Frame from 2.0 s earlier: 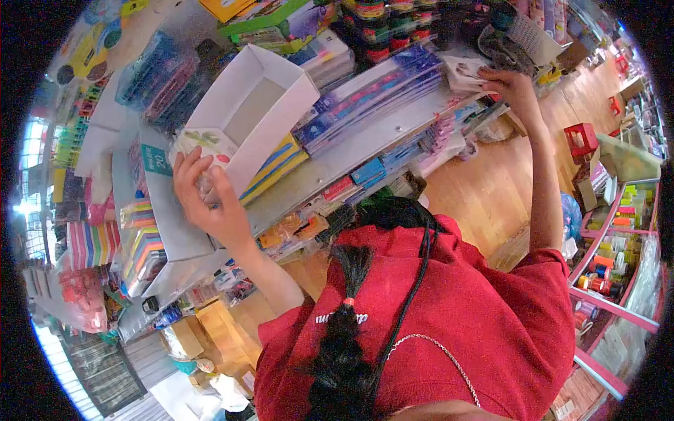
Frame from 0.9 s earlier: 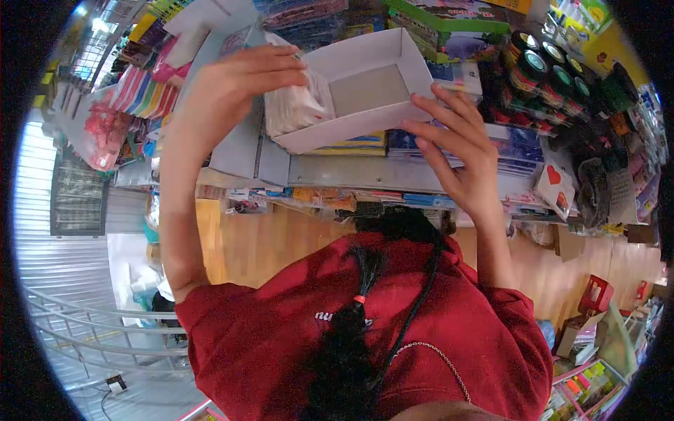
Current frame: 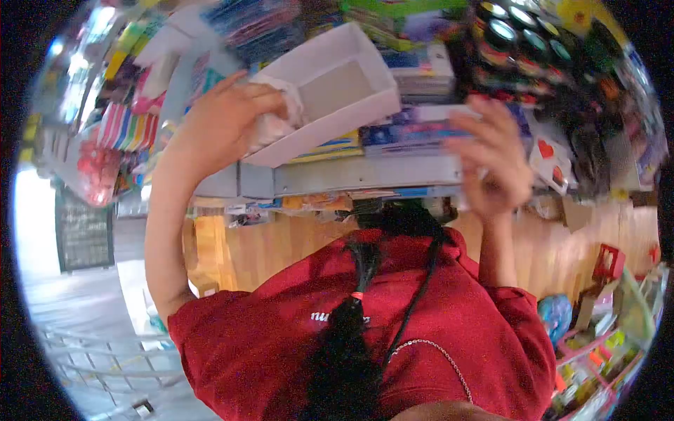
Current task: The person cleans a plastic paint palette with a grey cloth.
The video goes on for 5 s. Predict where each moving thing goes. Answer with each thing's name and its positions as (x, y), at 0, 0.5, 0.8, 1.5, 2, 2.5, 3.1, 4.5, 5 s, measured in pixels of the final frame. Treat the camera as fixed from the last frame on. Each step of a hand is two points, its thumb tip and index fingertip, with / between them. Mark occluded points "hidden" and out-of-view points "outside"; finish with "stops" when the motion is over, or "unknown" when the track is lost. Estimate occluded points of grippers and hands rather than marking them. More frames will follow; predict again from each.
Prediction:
stack of wrapped white packets: (265, 126) (266, 130) (267, 132) (259, 132) (253, 133) stops
white packet with red hearts: (551, 163) (545, 161) (548, 165) (247, 126) (271, 107) (282, 106) (296, 111) hidden hidden
white packet with round red picture: hidden hidden hidden (549, 158) (549, 158) (549, 158) (549, 158) (281, 102) (300, 99)
left hand: (247, 116)/(274, 108) (248, 117)/(276, 110) (245, 120)/(278, 101) (209, 149)/(243, 123) (216, 104)/(259, 87) (243, 124)/(283, 109) (287, 97)/(301, 102) (224, 99)/(237, 82) (247, 105)/(285, 91)
right hand: (456, 149)/(447, 134) (546, 183)/(555, 158) (565, 191)/(567, 171) (376, 134)/(368, 88) (378, 123)/(361, 97) (380, 124)/(360, 96) (565, 192)/(579, 171) (442, 194)/(430, 176) (414, 133)/(405, 104)

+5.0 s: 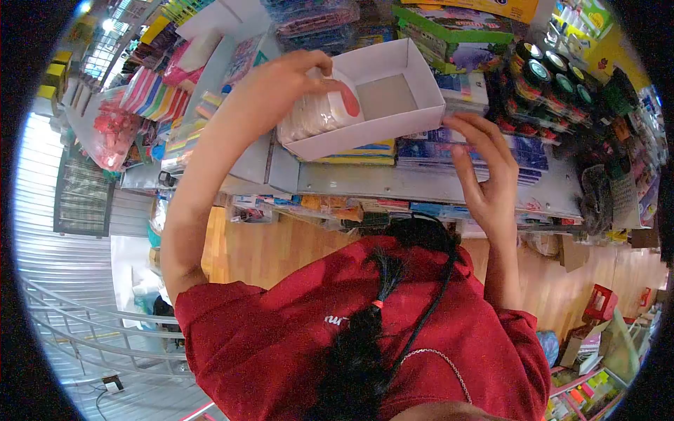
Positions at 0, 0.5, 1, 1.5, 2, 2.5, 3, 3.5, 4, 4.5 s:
open white cardboard box: (369, 101) (369, 102) (367, 101) (369, 100) (363, 103) (359, 102) (340, 80) (335, 70) stops
stack of wrapped white packets: (305, 116) hidden hidden hidden (315, 125) (288, 91) (279, 69) (280, 60) hidden hidden
white packet with round red picture: (344, 100) (349, 102) (345, 98) (357, 94) (335, 114) (334, 98) (319, 73) (319, 62) hidden hidden
left hand: (299, 92)/(338, 88) (331, 109)/(353, 77) (326, 101)/(326, 58) (321, 107)/(339, 60) (327, 93)/(340, 84) (303, 145)/(340, 116) (294, 111)/(309, 78) (294, 98)/(310, 66) (254, 408)/(278, 417) (197, 417)/(217, 418)
right hand: (456, 148)/(453, 121) (411, 138)/(442, 78) (409, 132)/(438, 78) (412, 134)/(434, 80) (410, 136)/(434, 85) (407, 138)/(433, 87) (389, 104)/(405, 67) (384, 90)/(403, 57) (445, 142)/(442, 127) (354, 159)/(346, 149)

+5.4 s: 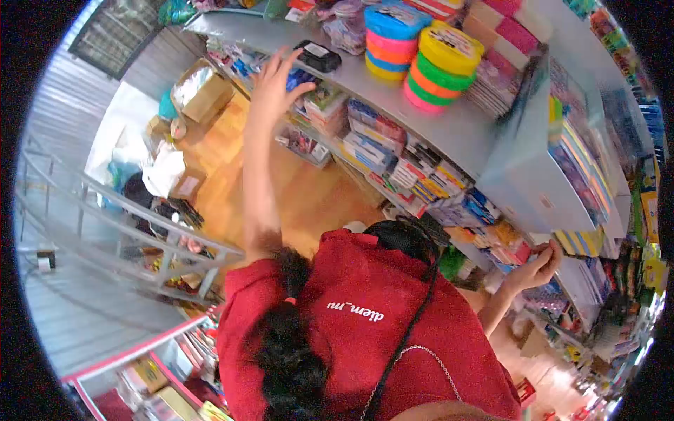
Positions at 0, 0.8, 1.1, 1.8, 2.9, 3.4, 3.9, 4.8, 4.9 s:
black case with barcode label: (318, 56) (461, 128) (566, 310) (609, 274) (601, 275) stops
left hand: (311, 82)/(299, 50) (446, 155)/(469, 101) (550, 329)/(581, 317) (605, 296)/(619, 276) (614, 363)/(616, 360) (613, 363)/(612, 358) (612, 360)/(608, 360) (602, 302)/(601, 294) (610, 307)/(613, 300)
right hand: (550, 249)/(550, 240) (499, 332)/(502, 324) (487, 394)/(491, 390) (524, 412)/(527, 408) (589, 388)/(591, 385) (602, 381)/(604, 379) (599, 386)/(600, 385) (604, 346)/(604, 345) (598, 343)/(599, 340)

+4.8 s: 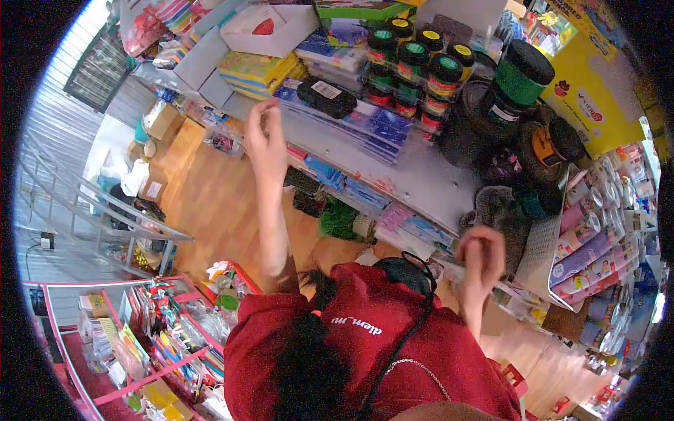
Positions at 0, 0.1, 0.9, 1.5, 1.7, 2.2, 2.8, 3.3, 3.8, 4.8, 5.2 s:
paint jar tray with yellow and green lids: (420, 51) (420, 51) (420, 51) (420, 51) (416, 50) (425, 126) (443, 194) stops
paint jar tray with blue and green lids: (410, 86) (410, 86) (410, 86) (410, 86) (410, 86) (410, 86) (410, 86) (410, 86) (410, 86) (414, 72) (408, 73)
left hand: (275, 109)/(275, 102) (293, 104)/(291, 92) (363, 31)/(370, 52) (369, 39)/(376, 56) (365, 39)/(373, 57) (358, 111)/(359, 126) (392, 184)/(400, 170) (400, 189)/(404, 179) (357, 119)/(353, 101) (383, 88)/(384, 72) (374, 87)/(377, 68)
right hand: (475, 240)/(473, 235) (451, 233)/(448, 227) (459, 111)/(475, 104) (449, 93)/(465, 91) (448, 94)/(462, 91) (453, 196)/(469, 177) (454, 244)/(467, 229) (458, 241)/(472, 228) (496, 233)/(503, 219) (436, 112)/(450, 108) (436, 118)/(445, 113)

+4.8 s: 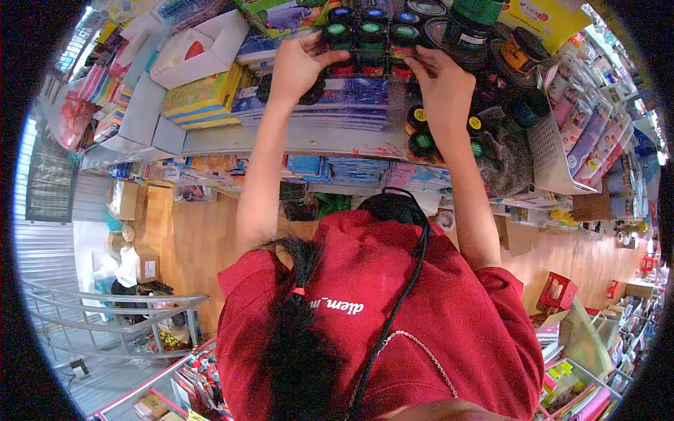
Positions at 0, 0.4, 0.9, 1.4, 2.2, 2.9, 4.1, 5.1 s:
paint jar tray with blue and green lids: (372, 29) (368, 32) (402, 54) (429, 113) (457, 123) (459, 120) (459, 120) (403, 64)
left hand: (347, 56)/(340, 42) (341, 57)/(333, 39) (363, 97)/(349, 56) (382, 160)/(362, 114) (427, 162)/(415, 125) (341, 101)/(324, 63) (421, 165)/(396, 90) (378, 109)/(331, 46)
right hand: (410, 59)/(420, 51) (414, 64)/(419, 57) (459, 108)/(464, 99) (479, 171)/(484, 162) (494, 169)/(496, 162) (549, 156)/(549, 143) (517, 132)/(512, 130) (483, 69)/(463, 80)

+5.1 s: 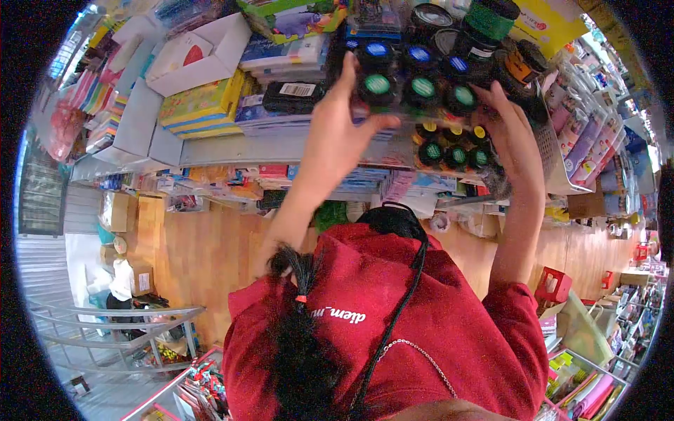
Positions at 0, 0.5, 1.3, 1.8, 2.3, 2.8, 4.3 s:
paint jar tray with yellow and green lids: (453, 145) (453, 145) (453, 145) (453, 145) (453, 145) (454, 144) (389, 16)
paint jar tray with blue and green lids: (418, 77) (374, 44) (379, 44) (384, 40) (396, 50) stops
left hand: (396, 121)/(348, 56) (353, 74)/(330, 29) (366, 79)/(333, 27) (364, 65)/(332, 17) (432, 176)/(406, 133) (429, 171)/(416, 135) (353, 40)/(338, 10)
right hand: (495, 84)/(472, 92) (433, 38)/(435, 40) (431, 62)/(435, 51) (521, 128)/(521, 110) (486, 175)/(498, 154) (475, 177)/(499, 146) (427, 50)/(448, 21)

